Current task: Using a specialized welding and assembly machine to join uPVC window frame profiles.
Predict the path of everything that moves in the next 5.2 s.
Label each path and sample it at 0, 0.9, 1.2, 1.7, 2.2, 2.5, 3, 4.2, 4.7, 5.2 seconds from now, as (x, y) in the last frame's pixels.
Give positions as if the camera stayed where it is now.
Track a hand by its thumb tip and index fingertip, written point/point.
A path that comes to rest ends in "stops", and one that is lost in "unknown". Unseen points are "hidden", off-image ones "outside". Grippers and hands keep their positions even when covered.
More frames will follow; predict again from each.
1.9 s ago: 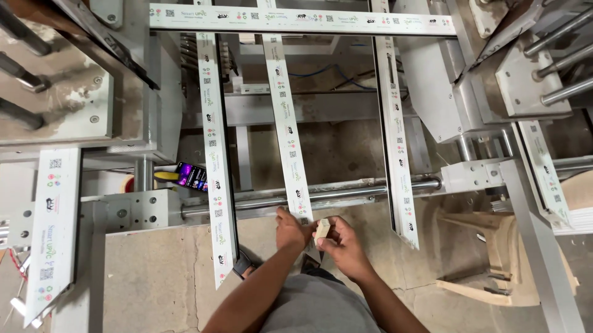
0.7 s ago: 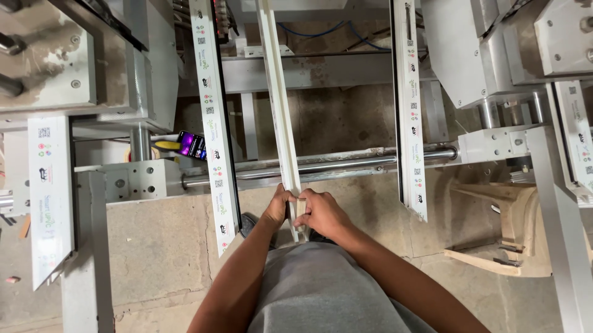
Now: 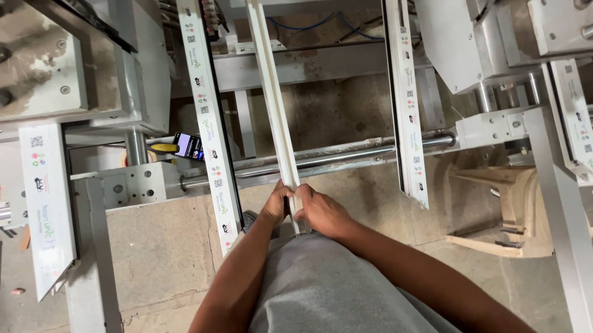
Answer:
white uPVC profile with open groove: (272, 93) (274, 89) (266, 82) (266, 82) (266, 86) (268, 106) (269, 102) (269, 98) (269, 89) (267, 92)
left hand: (291, 193)/(296, 178) (291, 183)/(295, 183) (286, 181)/(292, 187) (286, 181)/(292, 183) (285, 176)/(291, 181) (284, 181)/(290, 177) (279, 177)/(288, 183) (281, 182)/(286, 188) (291, 190)/(274, 187) (289, 188)/(276, 188)
right hand: (301, 214)/(305, 193) (296, 217)/(301, 190) (296, 217)/(297, 191) (299, 215)/(294, 192) (296, 213)/(296, 190) (289, 196)/(297, 178) (286, 191)/(281, 194) (289, 192)/(292, 200) (295, 204)/(288, 188) (295, 207)/(288, 203)

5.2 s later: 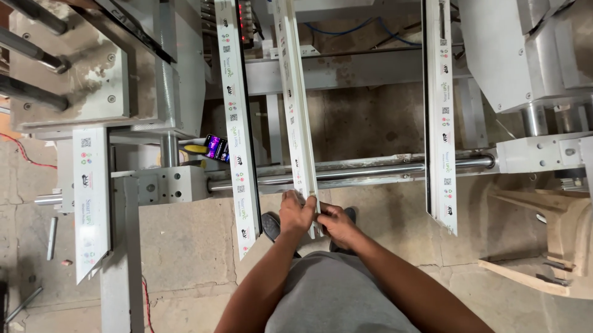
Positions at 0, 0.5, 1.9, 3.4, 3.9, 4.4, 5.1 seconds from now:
white uPVC profile with open groove: (295, 102) (292, 98) (295, 99) (330, 187) (340, 224) (347, 214) (348, 234)
left hand: (312, 197)/(298, 197) (303, 195)/(303, 196) (307, 189)/(308, 183) (337, 203)/(301, 192) (347, 240)/(342, 240) (369, 284)/(364, 265) (321, 222)/(320, 200)
right hand: (316, 217)/(310, 212) (311, 197)/(305, 202) (309, 212)/(305, 195) unknown

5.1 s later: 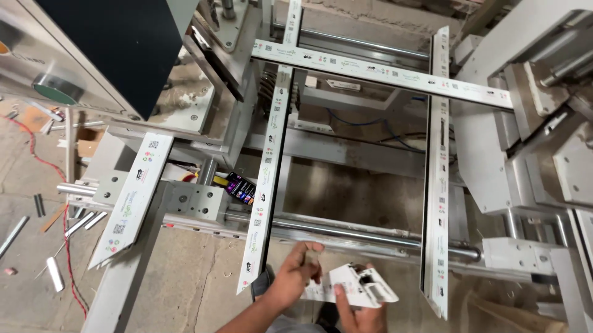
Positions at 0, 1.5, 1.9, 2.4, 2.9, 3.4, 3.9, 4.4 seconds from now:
white uPVC profile with open groove: (343, 287) (339, 298) (317, 276) (325, 279) (323, 277) (327, 277) stops
small cream insert block: hidden (328, 239) (362, 251) (336, 258) (326, 254) (329, 250) (334, 243) (337, 245)
left hand: (319, 271)/(321, 252) (363, 309)/(344, 271) (343, 254)/(325, 226) (333, 267)/(324, 224) (330, 257)/(325, 226) (333, 251)/(334, 229) (340, 251)/(340, 228) (345, 254)/(347, 227)
right hand: (340, 287)/(350, 272) (336, 258)/(315, 246) (360, 258)/(357, 244) (344, 270)/(338, 257) (327, 268)/(329, 267) (332, 262)/(336, 248) (339, 258)/(336, 235) (332, 254)/(329, 236)

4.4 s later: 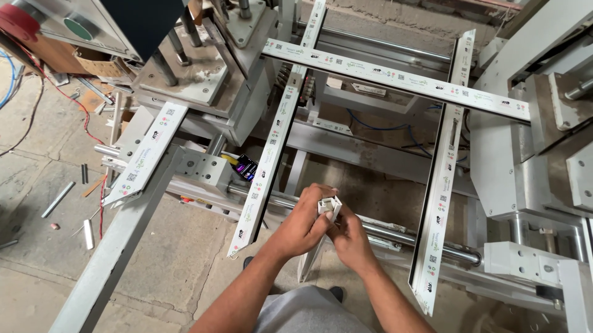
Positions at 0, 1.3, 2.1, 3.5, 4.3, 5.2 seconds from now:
white uPVC profile with open groove: (315, 240) (308, 221) (314, 220) (314, 221) (312, 228) (315, 224)
small cream insert block: (328, 215) (321, 179) (325, 181) (320, 184) (325, 186) (326, 179)
left hand: (328, 215)/(333, 192) (321, 179)/(321, 165) (326, 183)/(327, 167) (318, 187)/(326, 165) (323, 189)/(330, 173) (325, 185)/(330, 166)
right hand: (322, 222)/(321, 206) (339, 196)/(327, 193) (325, 201)/(331, 193) (321, 188)/(320, 182) (325, 207)/(325, 177) (324, 203)/(327, 180)

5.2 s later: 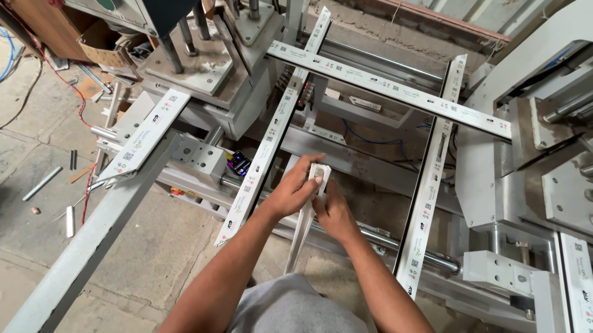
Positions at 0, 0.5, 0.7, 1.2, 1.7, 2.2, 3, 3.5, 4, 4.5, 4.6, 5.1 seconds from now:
white uPVC profile with open groove: (306, 217) (342, 204) (365, 197) (370, 214) (346, 230) (336, 239) (323, 233) (324, 229) (324, 229) (323, 231) (324, 229) (322, 224)
small cream insert block: (319, 174) (379, 128) (415, 106) (417, 119) (371, 174) (356, 204) (343, 199) (339, 192) (341, 193) (339, 192) (340, 192) (332, 229)
left hand: (317, 179)/(323, 162) (382, 137)/(376, 100) (422, 117)/(410, 74) (425, 130)/(414, 91) (374, 179)/(372, 156) (357, 209)/(354, 183) (348, 199)/(348, 183) (342, 192)/(342, 179) (340, 192)/(341, 177) (341, 192)/(341, 179) (341, 192)/(340, 178) (334, 191)/(337, 176)
right hand: (315, 198)/(320, 176) (364, 163)/(362, 137) (392, 151)/(388, 120) (397, 168)/(397, 131) (363, 202)/(358, 178) (349, 221)/(347, 203) (332, 226)/(352, 210) (341, 217)/(347, 194) (337, 208)/(344, 201) (336, 211)/(343, 191) (336, 209)/(343, 191) (340, 238)/(336, 221)

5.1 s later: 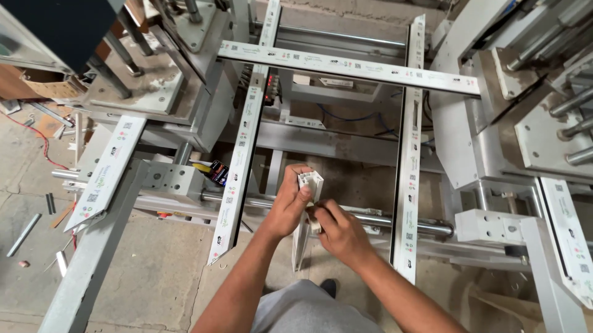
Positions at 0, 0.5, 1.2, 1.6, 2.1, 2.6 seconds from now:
white uPVC profile with open groove: (302, 222) (306, 218) (306, 218) (307, 218) (305, 217) (323, 184)
small cream insert block: (314, 225) (314, 210) (310, 195) (312, 191) (305, 186) (330, 122)
left hand: (308, 187)/(309, 170) (321, 219)/(299, 168) (313, 196)/(304, 174) (311, 191)/(304, 169) (305, 187)/(299, 167) (329, 127)/(329, 101)
right hand: (324, 231)/(317, 216) (310, 221)/(308, 203) (301, 205)/(309, 167) (308, 196)/(309, 168) (313, 185)/(309, 172) (334, 152)/(323, 131)

